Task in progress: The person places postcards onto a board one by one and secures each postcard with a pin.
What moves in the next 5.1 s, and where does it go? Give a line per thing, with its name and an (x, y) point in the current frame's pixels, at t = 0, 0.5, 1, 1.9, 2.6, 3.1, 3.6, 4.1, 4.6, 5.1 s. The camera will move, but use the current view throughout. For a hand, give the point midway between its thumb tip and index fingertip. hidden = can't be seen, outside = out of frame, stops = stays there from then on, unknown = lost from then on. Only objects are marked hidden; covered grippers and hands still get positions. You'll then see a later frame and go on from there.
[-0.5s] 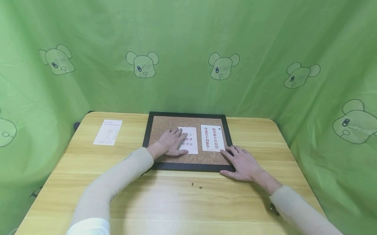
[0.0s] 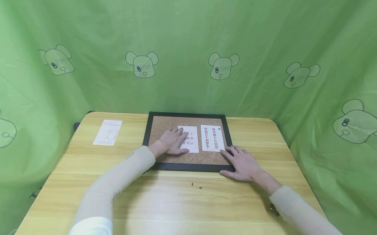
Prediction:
right hand: (228, 160) (228, 160) (229, 160) (228, 160) (230, 160) (227, 162) (223, 165) (218, 170) (215, 174) (213, 179)

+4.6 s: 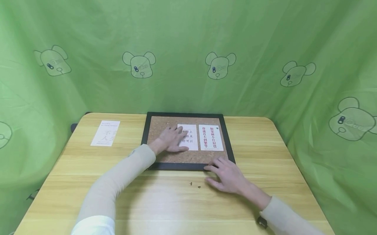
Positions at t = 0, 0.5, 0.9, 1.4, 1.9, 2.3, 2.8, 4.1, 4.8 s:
small dark push pin: (199, 187) (199, 187) (199, 187) (199, 187) (199, 186) (199, 186) (199, 185) (199, 173) (199, 167)
right hand: (214, 173) (211, 178) (210, 181) (208, 183) (207, 184) (207, 186) (208, 184) (209, 173) (210, 166)

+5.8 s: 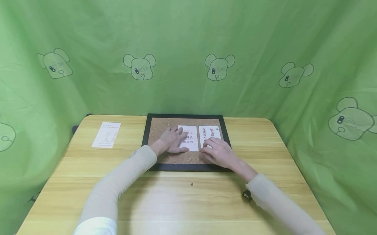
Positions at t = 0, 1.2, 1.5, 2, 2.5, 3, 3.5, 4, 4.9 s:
small dark push pin: (200, 152) (199, 140) (199, 138) (197, 133) (195, 130) stops
right hand: (210, 152) (209, 140) (209, 137) (207, 133) (205, 129) (204, 127) stops

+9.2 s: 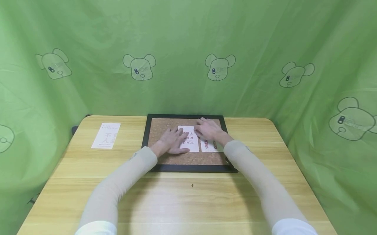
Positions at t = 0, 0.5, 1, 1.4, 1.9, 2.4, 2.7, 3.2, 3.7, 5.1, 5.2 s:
right hand: (204, 131) (204, 132) (208, 133) (213, 137) (217, 142) (221, 149) (223, 152) (224, 157) stops

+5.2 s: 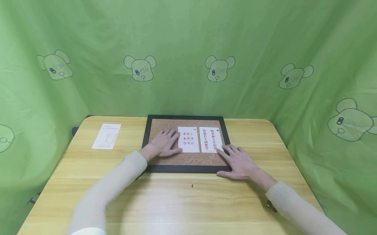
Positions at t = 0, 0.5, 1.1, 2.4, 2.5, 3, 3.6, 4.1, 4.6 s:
left hand: (191, 140) (180, 140) (168, 138) (137, 128) (134, 128) (125, 131) (121, 134) (120, 138) (121, 138)

